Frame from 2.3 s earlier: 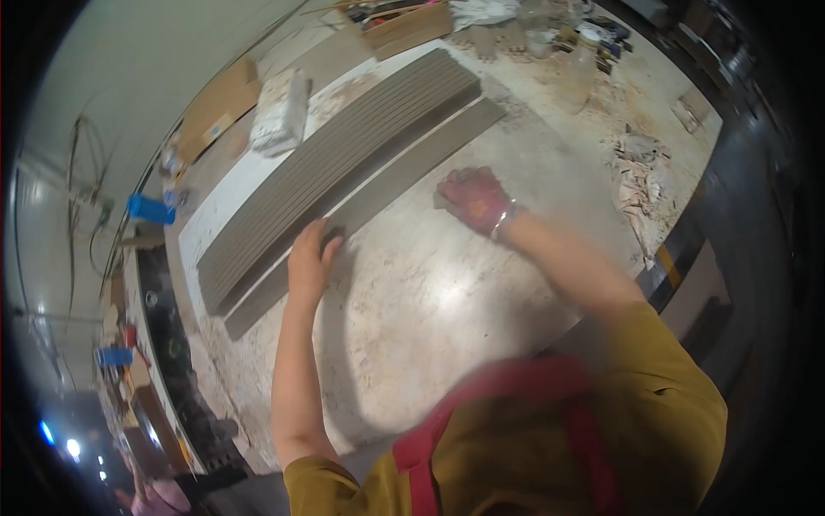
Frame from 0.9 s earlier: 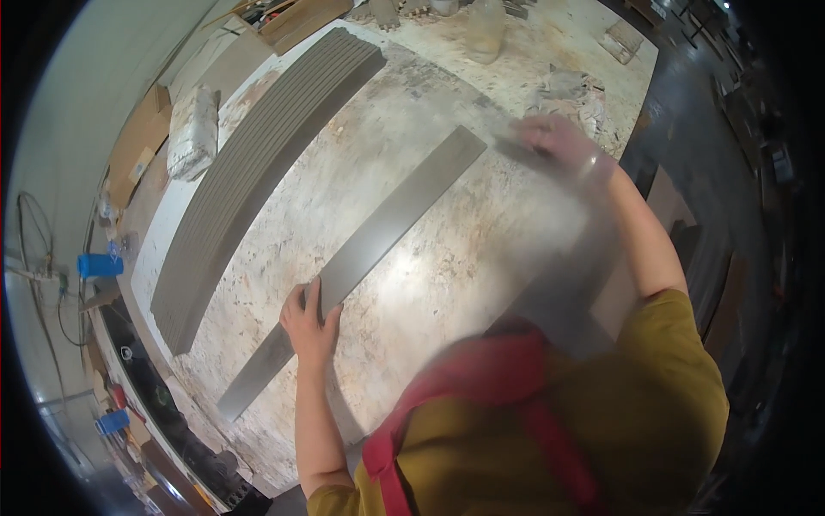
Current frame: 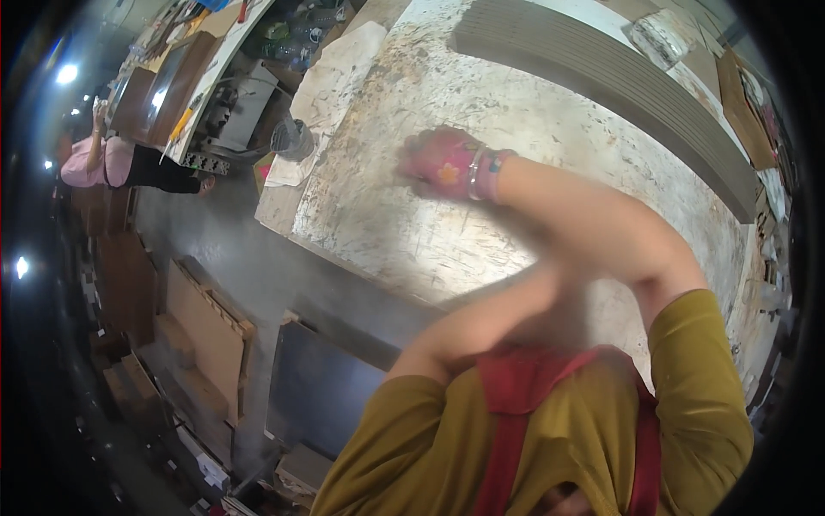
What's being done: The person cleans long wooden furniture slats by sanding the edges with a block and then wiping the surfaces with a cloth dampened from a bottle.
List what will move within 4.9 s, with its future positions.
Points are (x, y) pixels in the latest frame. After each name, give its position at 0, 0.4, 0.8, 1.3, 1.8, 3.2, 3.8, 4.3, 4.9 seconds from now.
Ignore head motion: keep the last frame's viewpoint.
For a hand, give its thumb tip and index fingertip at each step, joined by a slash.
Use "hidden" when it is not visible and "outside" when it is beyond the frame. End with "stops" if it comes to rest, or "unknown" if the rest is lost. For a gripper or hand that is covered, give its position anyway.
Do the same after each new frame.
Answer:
sanding block: (405, 174) (450, 181) (470, 146) (668, 317) (732, 297) (409, 215) (677, 251) (676, 263) (672, 281)
long gray wooden slat: (563, 219) (547, 217) (535, 206) (598, 234) (603, 206) (535, 256) (587, 255) (584, 263) (570, 276)
left hand: (613, 271)/(623, 240) (606, 276)/(619, 241) (603, 264)/(612, 239) (604, 235)/(608, 218) (593, 218)/(613, 183) (608, 300)/(623, 266) (584, 297)/(597, 262) (421, 203)/(405, 205) (651, 142)/(662, 104)
right hand: (420, 174)/(411, 169) (471, 204)/(445, 194) (486, 152)/(475, 122) (664, 332)/(677, 312) (734, 301)/(736, 295) (411, 227)/(414, 218) (685, 256)/(691, 242) (683, 270)/(689, 254) (669, 296)/(678, 278)

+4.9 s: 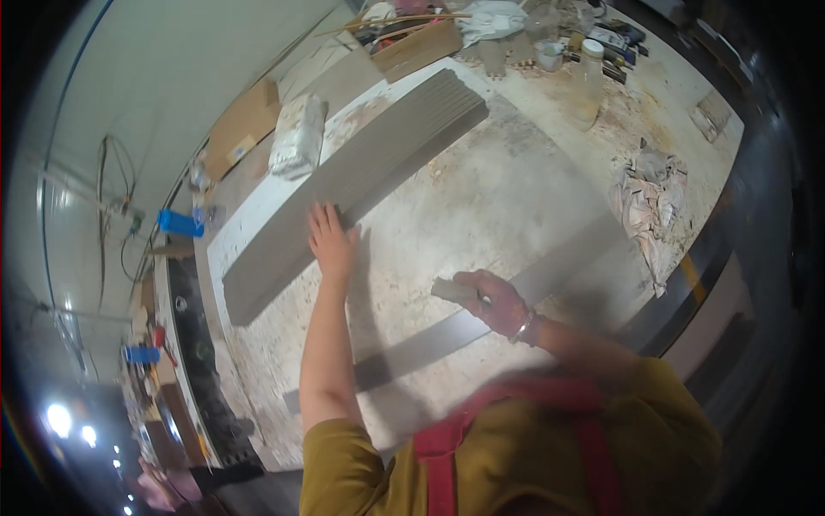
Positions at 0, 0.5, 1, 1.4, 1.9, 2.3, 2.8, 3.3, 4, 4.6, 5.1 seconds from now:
sanding block: (454, 293) (543, 137) (549, 161) (460, 219) (267, 368) (256, 331) (388, 221) (310, 285) (271, 304) (573, 140) (594, 153)
long gray wooden slat: (358, 206) (382, 216) (390, 230) (381, 300) (368, 328) (355, 326) (371, 312) (379, 290) (371, 301) (426, 258) (433, 250)
left hand: (356, 229)/(326, 205) (372, 252)/(353, 227) (376, 266)/(358, 241) (398, 308)/(375, 280) (388, 325)/(365, 292) (390, 331)/(373, 305) (368, 322)/(358, 298) (388, 305)/(370, 283) (378, 309)/(359, 294) (365, 321)/(344, 295) (365, 323)/(342, 299)
right hand: (465, 304)/(459, 281) (549, 147)/(550, 135) (549, 164)/(550, 154) (467, 222)/(459, 205) (273, 367)/(266, 363) (263, 336)/(260, 332) (388, 225)/(392, 208) (314, 287)/(308, 273) (276, 304)/(268, 296) (575, 142)/(580, 134) (601, 157)/(598, 149)

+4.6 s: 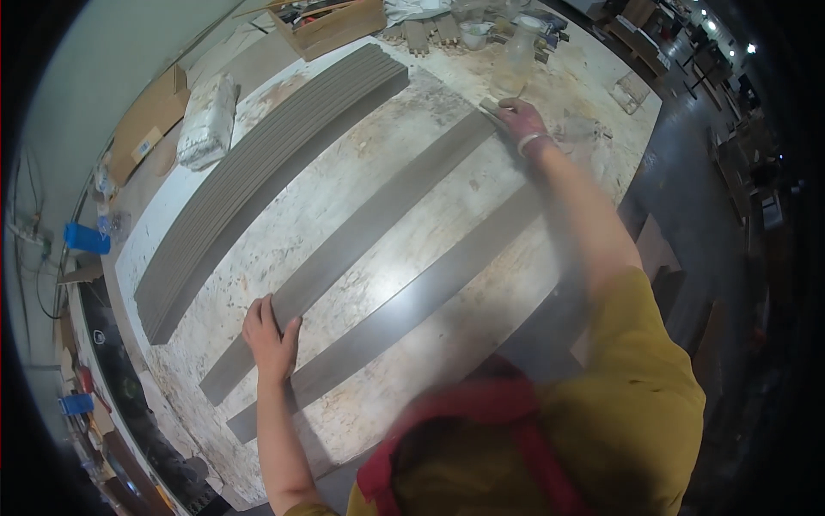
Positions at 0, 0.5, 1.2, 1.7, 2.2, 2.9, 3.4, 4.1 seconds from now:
sanding block: (494, 110) (518, 119) (407, 191) (420, 181) (458, 176) (481, 198) (488, 193) (421, 233)
long gray wooden slat: (404, 308) (404, 308) (404, 308) (404, 308) (404, 308) (404, 308) (375, 289) (384, 287)
long gray wooden slat: (351, 241) (359, 230) (337, 307) (346, 298) (328, 288) (342, 277) (359, 264) (390, 274)
left hand: (296, 322)/(267, 296) (296, 325)/(265, 301) (274, 392)/(235, 380) (322, 350)/(293, 321) (291, 324)/(287, 318) (330, 346)/(318, 319) (333, 365)/(313, 325) (341, 366)/(329, 329)
right hand: (497, 111)/(500, 104) (527, 122)/(521, 116) (415, 193)/(412, 176) (435, 179)/(430, 168) (479, 174)/(465, 164) (495, 197)/(482, 188) (508, 200)/(493, 185) (431, 247)/(423, 219)

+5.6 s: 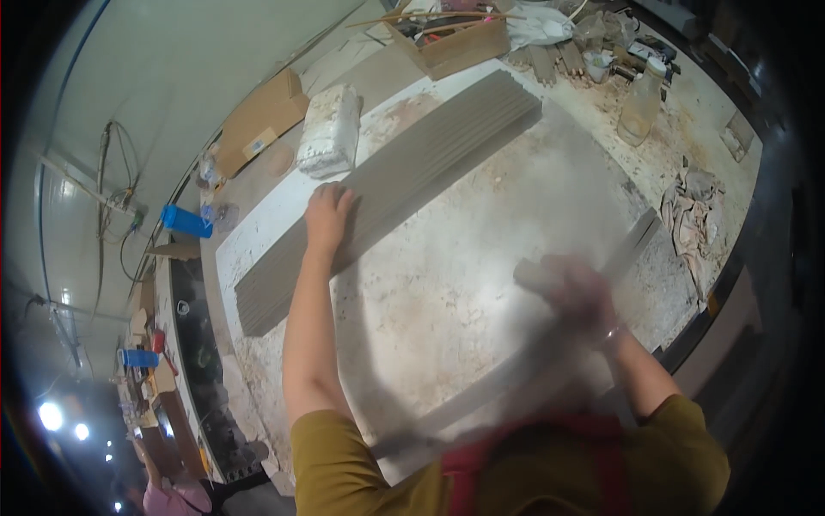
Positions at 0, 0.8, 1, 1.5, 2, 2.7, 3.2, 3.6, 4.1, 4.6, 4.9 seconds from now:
sanding block: (538, 279) (532, 291) (627, 249) (620, 265) (647, 178) (584, 214) (293, 413) (271, 373) (287, 412) (293, 375) (521, 246)
long gray wooden slat: hidden hidden hidden (416, 292) (471, 275) (453, 315) (429, 342) (423, 333) (418, 347) (435, 343) (467, 326)
stack of gray wooden slats: (380, 190) (431, 234) (411, 220) stops
left hand: (353, 195)/(341, 187) (385, 260)/(368, 241) (485, 405)/(475, 364) (479, 382)/(466, 341) (435, 332)/(422, 297) (459, 339)/(448, 305) (429, 356)/(403, 329) (419, 353)/(406, 326) (433, 394)/(412, 356) (433, 390)/(412, 355) (445, 375)/(435, 340)
right hand: (554, 289)/(552, 263) (557, 297)/(553, 271) (609, 250)/(605, 228) (635, 269)/(626, 244) (652, 184)/(649, 171) (591, 225)/(578, 204) (304, 411)/(296, 409) (282, 374)/(278, 371) (292, 408)/(285, 404) (300, 375)/(288, 364) (531, 256)/(525, 228)

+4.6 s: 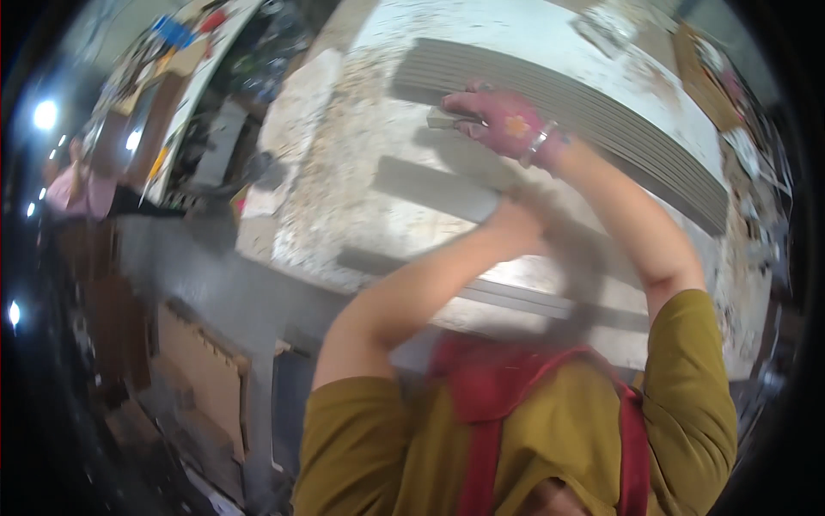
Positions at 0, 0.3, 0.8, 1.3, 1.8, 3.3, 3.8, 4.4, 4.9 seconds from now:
sanding block: (450, 123) (683, 223) (713, 277) (736, 290) (694, 283) (693, 227) (385, 170) (399, 121) (391, 131)
long gray wooden slat: (535, 219) (553, 231) (573, 221) (573, 242) (548, 289) (524, 283) stops
long gray wooden slat: hidden hidden hidden hidden (668, 182) (594, 218) (553, 216) (539, 185) (535, 194)
left hand: (544, 254)/(560, 210) (560, 251)/(580, 217) (573, 239)/(591, 202) (586, 253)/(585, 242) (594, 316)/(593, 296) (584, 238)/(604, 202) (569, 222)/(564, 199) (560, 188)/(563, 168) (574, 196)/(577, 170)
right hand: (465, 129)/(455, 108) (686, 234)/(690, 217) (714, 283)/(715, 277) (735, 300)/(737, 289) (689, 294)/(700, 279) (686, 234)/(687, 212) (400, 174)/(395, 170) (405, 126)/(393, 113) (407, 141)/(395, 133)

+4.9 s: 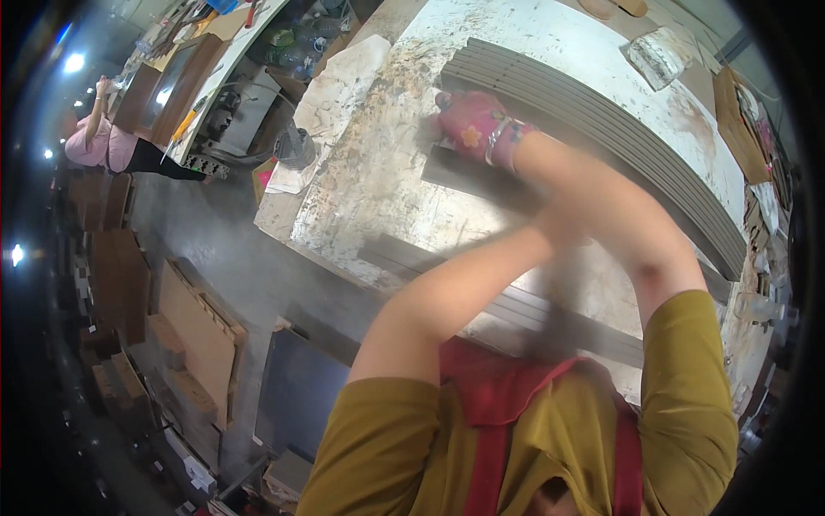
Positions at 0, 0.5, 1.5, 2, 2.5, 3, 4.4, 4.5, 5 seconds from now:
sanding block: (436, 125) (706, 275) (743, 345) (700, 334) (735, 307) (723, 321) (431, 148) (413, 134) (432, 151)
long gray wooden slat: (567, 214) (586, 217) (595, 243) (542, 291) stops
long gray wooden slat: hidden hidden hidden (685, 216) (654, 224) (652, 224) (576, 225) stops
left hand: (605, 223)/(613, 198) (615, 255)/(634, 217) (625, 281)/(632, 266) (642, 233)/(657, 208) (608, 212)/(628, 184) (609, 216)/(631, 189) (606, 235)/(614, 206) (606, 233)/(614, 205) (604, 228)/(612, 209)
right hand: (450, 138)/(439, 127) (707, 287)/(709, 271) (735, 356)/(742, 344) (693, 343)/(705, 331) (735, 313)/(735, 307) (722, 325)/(722, 316) (448, 151)/(430, 144) (434, 138)/(414, 132) (453, 152)/(435, 147)

